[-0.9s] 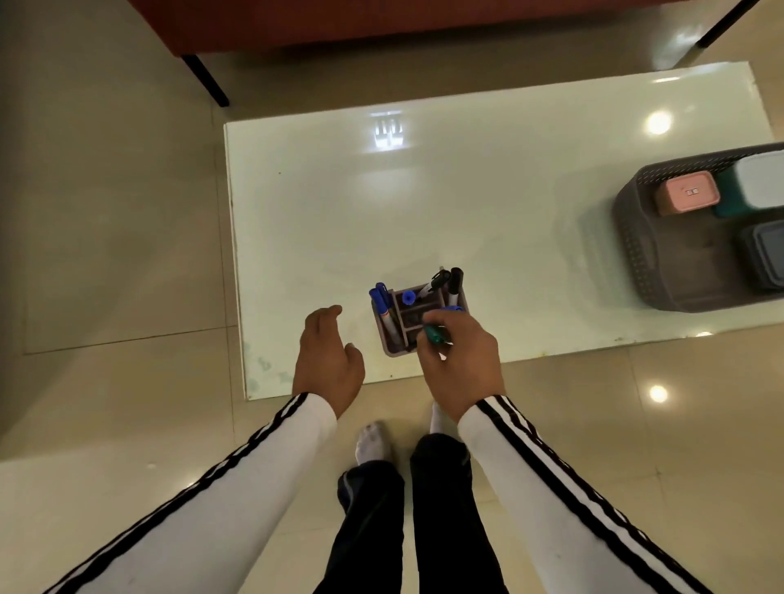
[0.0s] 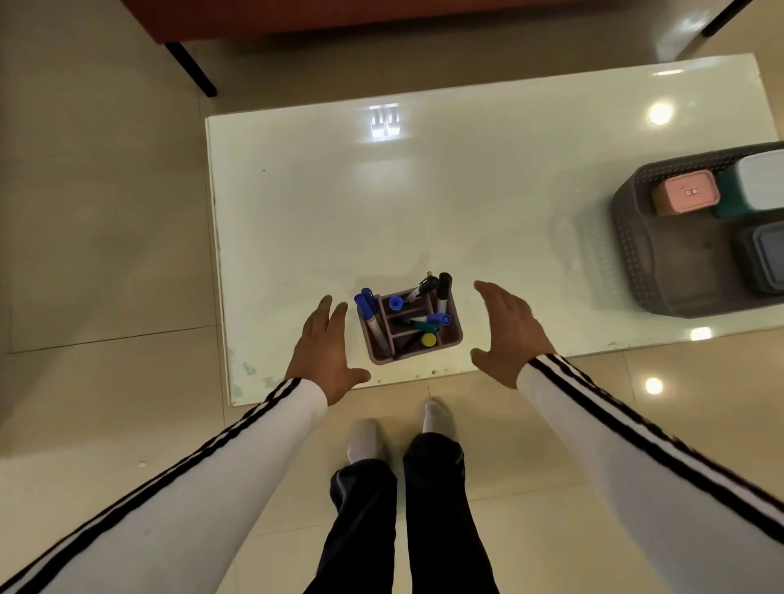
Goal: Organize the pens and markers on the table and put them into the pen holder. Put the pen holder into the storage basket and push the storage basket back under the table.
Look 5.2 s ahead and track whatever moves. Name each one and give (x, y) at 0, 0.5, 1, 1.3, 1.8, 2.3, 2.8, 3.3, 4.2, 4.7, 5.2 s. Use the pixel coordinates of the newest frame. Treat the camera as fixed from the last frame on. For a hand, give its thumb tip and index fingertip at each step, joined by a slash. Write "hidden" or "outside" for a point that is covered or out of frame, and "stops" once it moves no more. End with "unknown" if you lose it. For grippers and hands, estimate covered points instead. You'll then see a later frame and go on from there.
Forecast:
green pen: (425, 326) (424, 327) (492, 358) (692, 351) outside (750, 259) (759, 263) (759, 263) (717, 278) (677, 324) (443, 573)
pen holder with compartments: (410, 325) (410, 324) (474, 351) (667, 337) outside (729, 254) (735, 266) (735, 266) (673, 282) (623, 338) (407, 536)
gray perforated storage basket: (723, 230) (723, 230) (723, 230) (723, 230) (723, 230) (723, 230) (723, 230) (723, 230) (720, 233) (691, 284) (476, 502)
left hand: (367, 372)/(339, 302) (386, 367)/(355, 298) (424, 407)/(402, 287) (595, 393)/(592, 250) (762, 307)/(726, 216) (702, 290)/(662, 219) (689, 314)/(663, 244) (782, 300)/(731, 254) (641, 258)/(633, 211) (589, 325)/(578, 272) (345, 574)/(297, 513)
right hand: (476, 351)/(482, 281) (448, 347)/(442, 277) (522, 400)/(533, 293) (722, 410)/(751, 285) outside (771, 283)/(770, 215) outside outside outside outside (632, 492)/(633, 426)

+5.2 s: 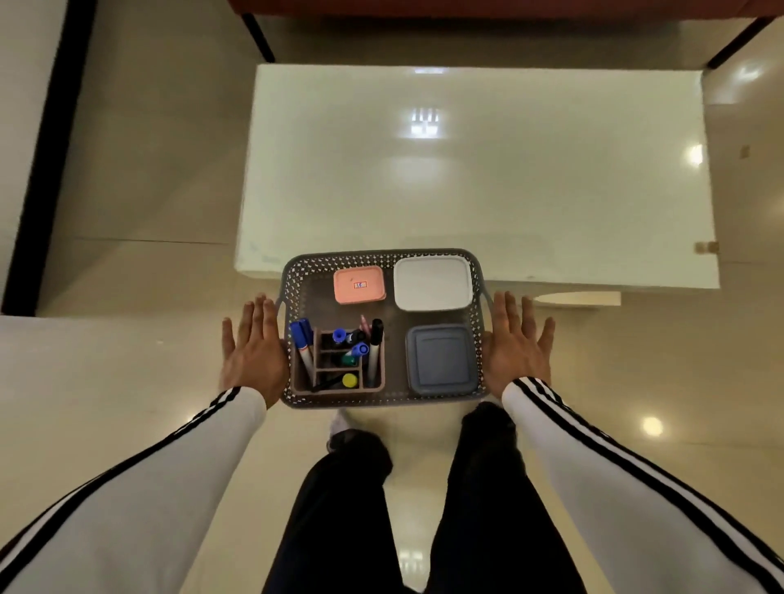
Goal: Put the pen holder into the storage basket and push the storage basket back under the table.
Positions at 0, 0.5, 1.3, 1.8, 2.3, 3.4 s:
green pen: (349, 360) (329, 387) (337, 290) (338, 276) (337, 283) hidden
pen holder with compartments: (338, 363) (327, 389) (332, 289) (334, 272) stops
gray perforated storage basket: (383, 328) (358, 363) (357, 286) (358, 274) stops
left hand: (284, 336)/(263, 303) (280, 371)/(271, 345) (303, 286)/(297, 271) (308, 274)/(298, 258) (336, 332)/(318, 314) (334, 343)/(320, 313)
right hand: (488, 334)/(502, 296) (431, 367)/(443, 336) (413, 294)/(420, 272) (412, 281)/(418, 258) (377, 338)/(385, 313) (381, 342)/(387, 314)

